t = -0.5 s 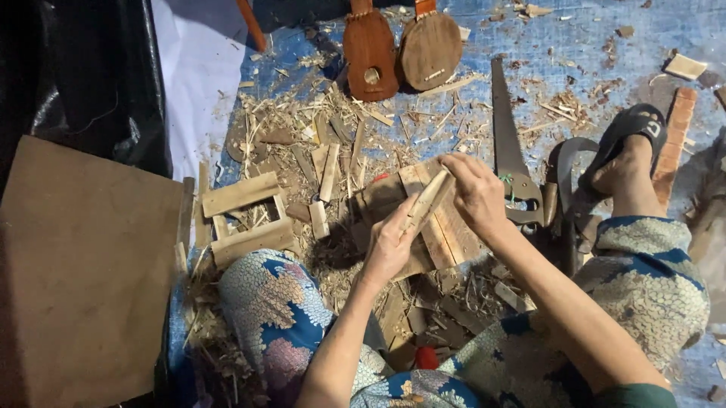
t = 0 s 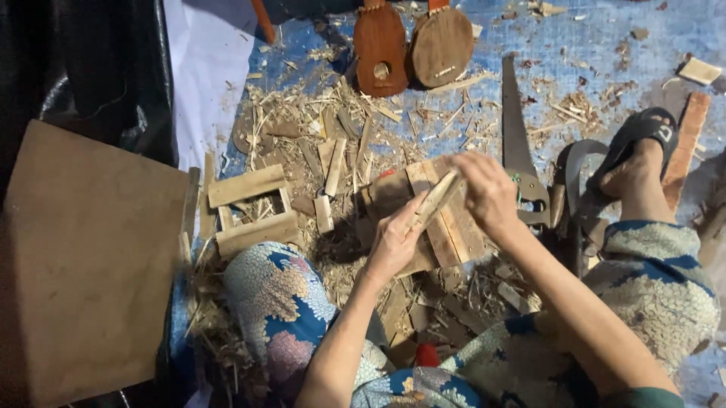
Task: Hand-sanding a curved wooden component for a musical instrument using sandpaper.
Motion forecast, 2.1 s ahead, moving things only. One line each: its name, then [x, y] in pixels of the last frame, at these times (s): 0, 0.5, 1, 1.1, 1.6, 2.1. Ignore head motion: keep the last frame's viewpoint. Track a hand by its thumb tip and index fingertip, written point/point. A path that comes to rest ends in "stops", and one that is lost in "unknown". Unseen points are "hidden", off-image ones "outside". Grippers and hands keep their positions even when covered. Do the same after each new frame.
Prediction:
small piece of sandpaper: [459, 170] [435, 191] [465, 167] [461, 174] [451, 183] [460, 179]
right hand: [467, 164]/[449, 157] [443, 181]/[427, 173] [476, 164]/[463, 160] [471, 168]/[454, 163] [458, 172]/[444, 163] [465, 168]/[451, 159]

